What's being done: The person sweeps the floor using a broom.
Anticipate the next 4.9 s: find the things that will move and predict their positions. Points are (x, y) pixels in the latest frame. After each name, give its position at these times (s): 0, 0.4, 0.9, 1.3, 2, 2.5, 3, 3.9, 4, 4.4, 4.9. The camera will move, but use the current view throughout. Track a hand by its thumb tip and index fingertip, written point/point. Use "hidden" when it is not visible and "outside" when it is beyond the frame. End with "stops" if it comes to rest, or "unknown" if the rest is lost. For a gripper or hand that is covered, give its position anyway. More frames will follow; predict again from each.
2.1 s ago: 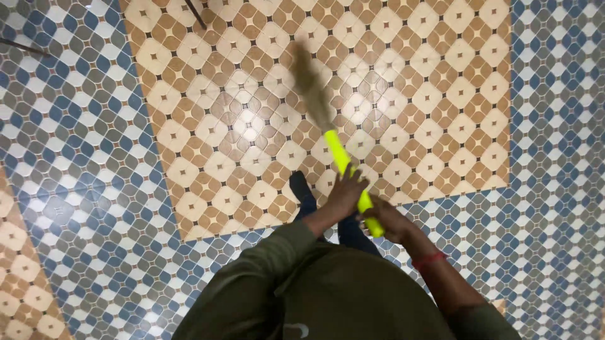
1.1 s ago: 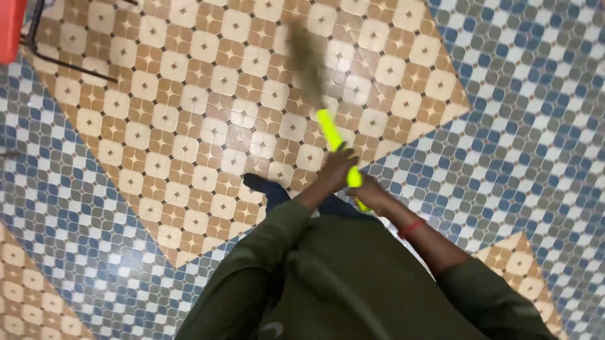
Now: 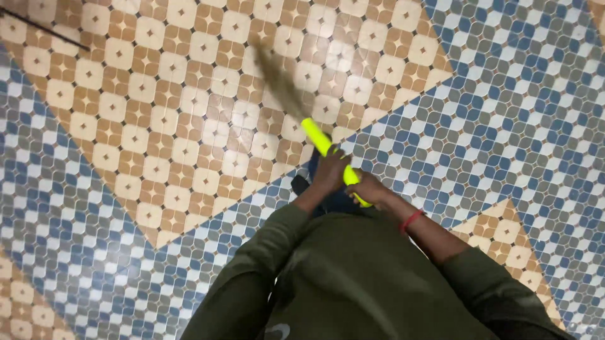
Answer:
grass broom with neon yellow handle: (308, 125) (312, 183) (437, 100) (364, 165) (418, 112) (397, 183) (418, 173) (529, 169) (517, 170) (457, 243) (532, 176)
left hand: (346, 175)/(349, 161) (356, 204)/(357, 195) (458, 160)/(466, 149) (418, 188)/(413, 172) (459, 158)/(464, 145) (459, 196)/(458, 188) (479, 212)/(482, 198) (563, 209)/(569, 201) (554, 210)/(559, 201) (508, 253)/(499, 240) (569, 220)/(577, 209)
right hand: (347, 192)/(346, 182) (360, 214)/(359, 213) (457, 178)/(457, 160) (421, 196)/(410, 186) (460, 173)/(453, 155) (442, 195)/(431, 181) (454, 210)/(442, 194) (570, 233)/(564, 217) (572, 240)/(562, 214) (528, 265)/(507, 249) (585, 248)/(576, 228)

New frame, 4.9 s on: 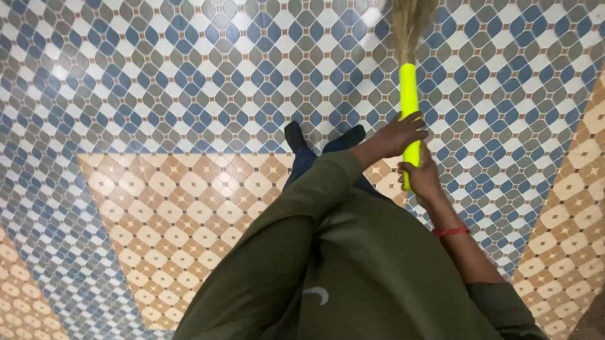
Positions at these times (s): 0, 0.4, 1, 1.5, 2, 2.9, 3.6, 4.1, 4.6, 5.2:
grass broom with neon yellow handle: (407, 71) (309, 105) (463, 55) (418, 0) (482, 15) (285, 108) (279, 134) (402, 68) (309, 147) (392, 176)
left hand: (413, 144)/(427, 134) (350, 161)/(357, 143) (429, 125)/(444, 120) (408, 90)/(427, 68) (403, 84)/(413, 93) (243, 86)/(241, 81) (238, 84)/(233, 91) (331, 49)/(340, 65) (270, 99)/(265, 104) (325, 145)/(328, 161)
right hand: (401, 166)/(411, 149) (356, 168)/(355, 149) (423, 138)/(436, 125) (426, 71)/(430, 70) (385, 81)/(386, 83) (242, 60)/(240, 56) (239, 63)/(240, 68) (338, 50)/(335, 47) (275, 85)/(274, 83) (321, 158)/(324, 155)

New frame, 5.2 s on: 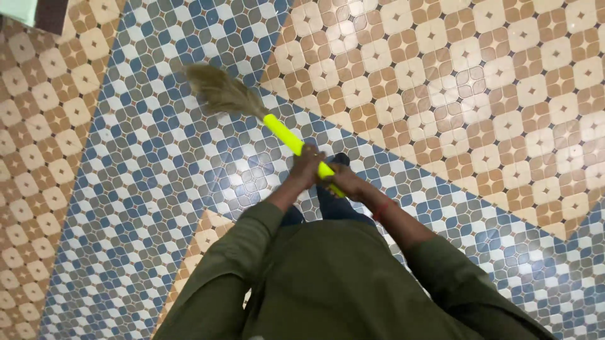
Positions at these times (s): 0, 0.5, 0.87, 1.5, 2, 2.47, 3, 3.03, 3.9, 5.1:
grass broom with neon yellow handle: (270, 121) (376, 99) (231, 71) (276, 37) (174, 34) outside outside outside outside outside
left hand: (319, 174)/(324, 157) (375, 160)/(382, 160) (282, 117)/(283, 106) (305, 83)/(311, 80) (246, 44)/(244, 29) outside outside outside outside outside
right hand: (324, 179)/(321, 176) (366, 169)/(367, 170) (276, 120)/(278, 122) (300, 96)/(301, 100) (253, 40)/(252, 42) (327, 2)/(327, 10) outside outside outside outside

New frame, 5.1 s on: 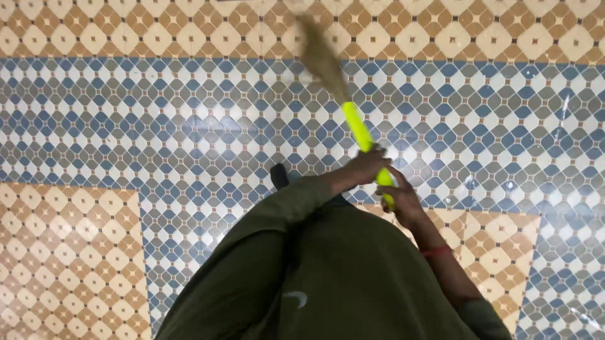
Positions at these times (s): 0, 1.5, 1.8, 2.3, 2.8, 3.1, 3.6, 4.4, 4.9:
grass broom with neon yellow handle: (349, 109) (281, 124) (240, 94) (280, 88) (219, 72) (278, 108) (184, 109) (220, 161) (286, 178)
left hand: (376, 175)/(391, 162) (312, 166)/(316, 154) (293, 143)/(298, 133) (302, 129)/(306, 123) (267, 109)/(263, 102) (306, 155)/(313, 142) (238, 142)/(242, 131) (256, 191)/(258, 187) (297, 230)/(306, 223)
right hand: (381, 191)/(386, 170) (306, 173)/(310, 159) (284, 154)/(289, 135) (281, 140)/(291, 126) (261, 135)/(265, 115) (278, 166)/(287, 152) (226, 152)/(232, 136) (247, 207)/(250, 197) (282, 247)/(284, 243)

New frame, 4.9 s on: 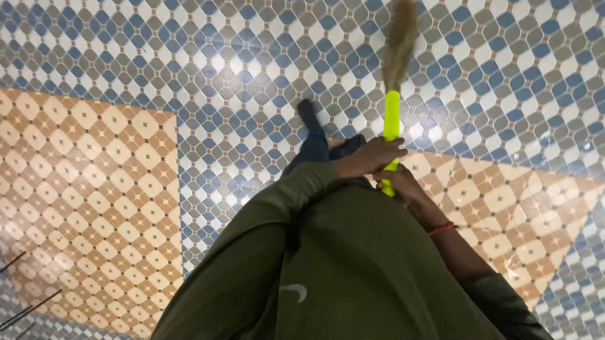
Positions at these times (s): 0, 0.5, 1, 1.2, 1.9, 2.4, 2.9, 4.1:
grass broom with neon yellow handle: (392, 97) (283, 105) (309, 137) (263, 140) (301, 140) (222, 129) (318, 173) (289, 212)
left hand: (391, 161)/(405, 153) (313, 153)/(319, 142) (316, 184)/(324, 180) (289, 181)/(296, 171) (309, 193)/(320, 188) (256, 175)/(261, 163) (310, 225)/(322, 223) (291, 255)/(302, 251)
right hand: (378, 176)/(378, 173) (308, 163)/(310, 162) (304, 193)/(304, 192) (281, 191)/(282, 195) (297, 206)/(300, 206) (244, 185)/(248, 182) (298, 236)/(300, 232) (283, 264)/(282, 262)

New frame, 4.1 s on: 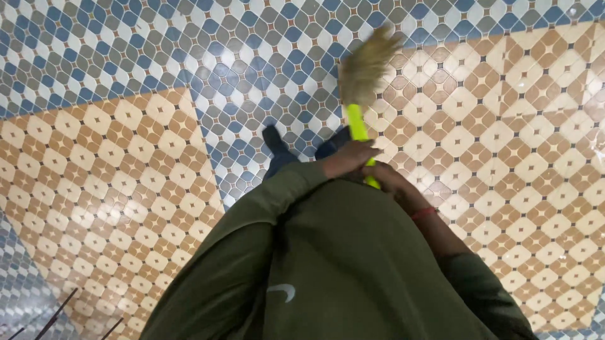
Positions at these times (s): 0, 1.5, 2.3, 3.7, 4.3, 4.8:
grass broom with neon yellow handle: (354, 110) (249, 101) (212, 112) (302, 20) (235, 10) outside
left hand: (369, 161)/(381, 151) (291, 160)/(298, 151) (248, 163)/(256, 147) (328, 90)/(339, 75) (287, 72)/(290, 52) (334, 47)/(343, 38)
right hand: (364, 171)/(361, 173) (274, 180)/(277, 173) (244, 168)/(247, 164) (319, 101)/(320, 94) (284, 67)/(281, 58) (317, 47)/(320, 46)

